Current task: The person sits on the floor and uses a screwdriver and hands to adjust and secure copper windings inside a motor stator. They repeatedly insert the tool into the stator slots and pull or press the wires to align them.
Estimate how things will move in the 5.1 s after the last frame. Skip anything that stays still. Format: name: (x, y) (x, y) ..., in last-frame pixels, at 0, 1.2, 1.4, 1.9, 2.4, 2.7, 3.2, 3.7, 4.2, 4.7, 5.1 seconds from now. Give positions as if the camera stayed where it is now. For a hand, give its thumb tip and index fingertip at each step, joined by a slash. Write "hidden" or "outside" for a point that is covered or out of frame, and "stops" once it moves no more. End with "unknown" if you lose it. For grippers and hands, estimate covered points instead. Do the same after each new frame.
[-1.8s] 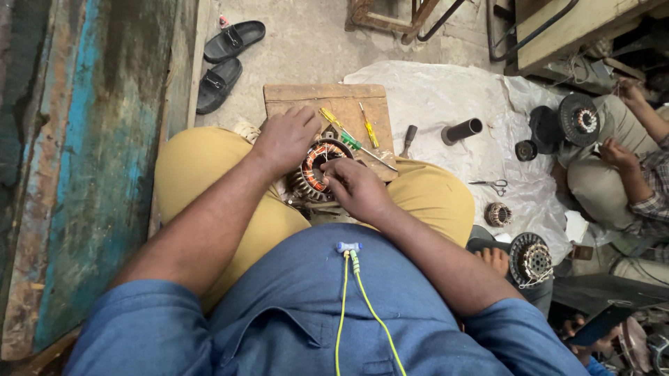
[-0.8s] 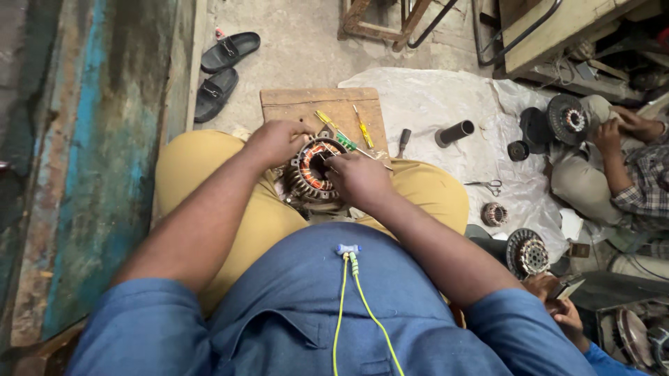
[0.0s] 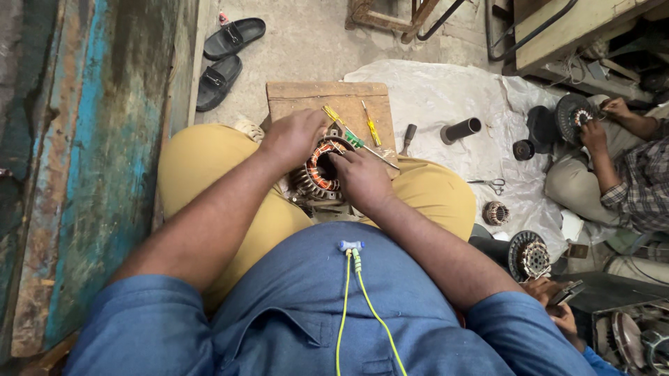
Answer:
small yellow screwdriver: (371, 126) (371, 126) (371, 126) (371, 126) (371, 126) (371, 126) (371, 126) (371, 126) (371, 126) (367, 122) (386, 132)
white binding thread: (337, 149) (334, 147) (334, 148) (336, 147) (333, 146) (332, 147) (332, 145) (335, 144) (369, 188) stops
right hand: (342, 174)/(333, 156) (337, 172)/(338, 166) (336, 173)/(338, 168) (335, 172)/(337, 168) (336, 174)/(338, 169) (333, 172)/(337, 169) (334, 171)/(334, 165) (335, 170)/(337, 168) (371, 140)/(370, 133) (373, 145)/(365, 130) (383, 138)/(384, 121)

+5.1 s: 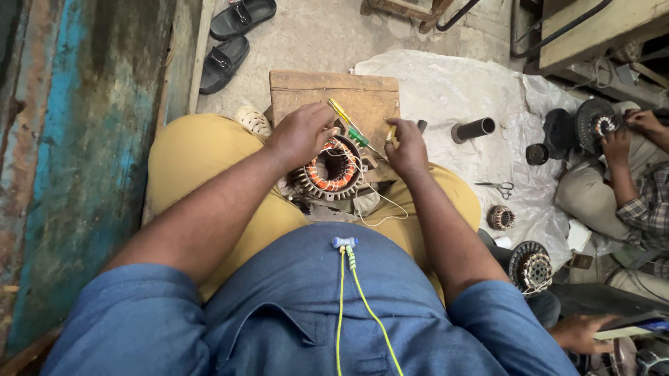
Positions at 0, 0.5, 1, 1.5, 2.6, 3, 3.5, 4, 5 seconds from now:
small yellow screwdriver: (392, 133) (367, 184) (343, 182) (339, 176) (338, 175) (339, 175) (336, 173) (333, 169) (332, 167)
white binding thread: (371, 192) (345, 156) (336, 152) (337, 149) stops
right hand: (388, 139)/(390, 121) (363, 184)/(367, 175) (336, 184)/(339, 171) (337, 184)/(337, 172) (342, 190)/(337, 172) (342, 190)/(337, 172) (338, 188)/(335, 171) (333, 189)/(332, 175) (332, 192)/(329, 174)

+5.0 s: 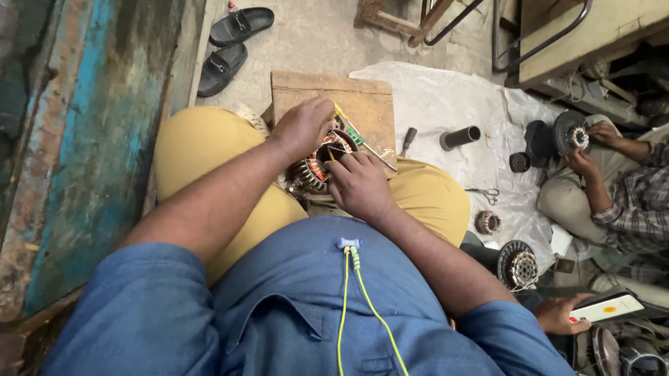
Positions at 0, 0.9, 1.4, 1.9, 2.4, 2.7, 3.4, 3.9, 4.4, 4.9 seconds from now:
small yellow screwdriver: (333, 158) (387, 143) (373, 123) stops
white binding thread: (336, 142) (304, 110) (293, 122) (313, 136) (326, 142) (322, 133) (336, 150) (330, 140) (324, 138) (337, 149)
left hand: (330, 126)/(327, 117) (251, 33)/(241, 42) (233, 31)/(227, 32) (298, 108)/(300, 100) (306, 138)/(308, 134) (309, 122)/(306, 118) (309, 112)/(314, 98) (311, 121)/(312, 116) (301, 99)/(307, 91) (310, 131)/(315, 125)
right hand: (331, 185)/(329, 167) (377, 151)/(376, 141) (375, 146)/(371, 137) (373, 130)/(375, 125) (343, 150)/(353, 151) (346, 154)/(354, 154) (344, 157)/(349, 164) (343, 159)/(348, 165) (350, 146)/(351, 152) (359, 156)/(353, 153)

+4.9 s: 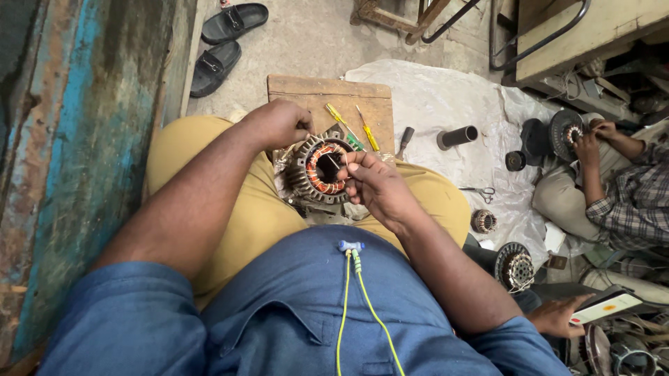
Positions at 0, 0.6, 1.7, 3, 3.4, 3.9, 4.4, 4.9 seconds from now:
white binding thread: (330, 158) (321, 140) (322, 139) (282, 92) (271, 86) (272, 87) (271, 83) (272, 78)
left hand: (303, 138)/(308, 132) (309, 123)/(307, 117) (309, 119)/(307, 114) (234, 40)/(233, 38) (221, 29)/(220, 29) stops
right hand: (353, 166)/(347, 163) (346, 184)/(336, 174) (341, 208)/(336, 196) (341, 170)/(340, 147) (321, 142)/(321, 125) (316, 138)/(317, 141) (316, 135)/(323, 131) (317, 128)/(323, 126)

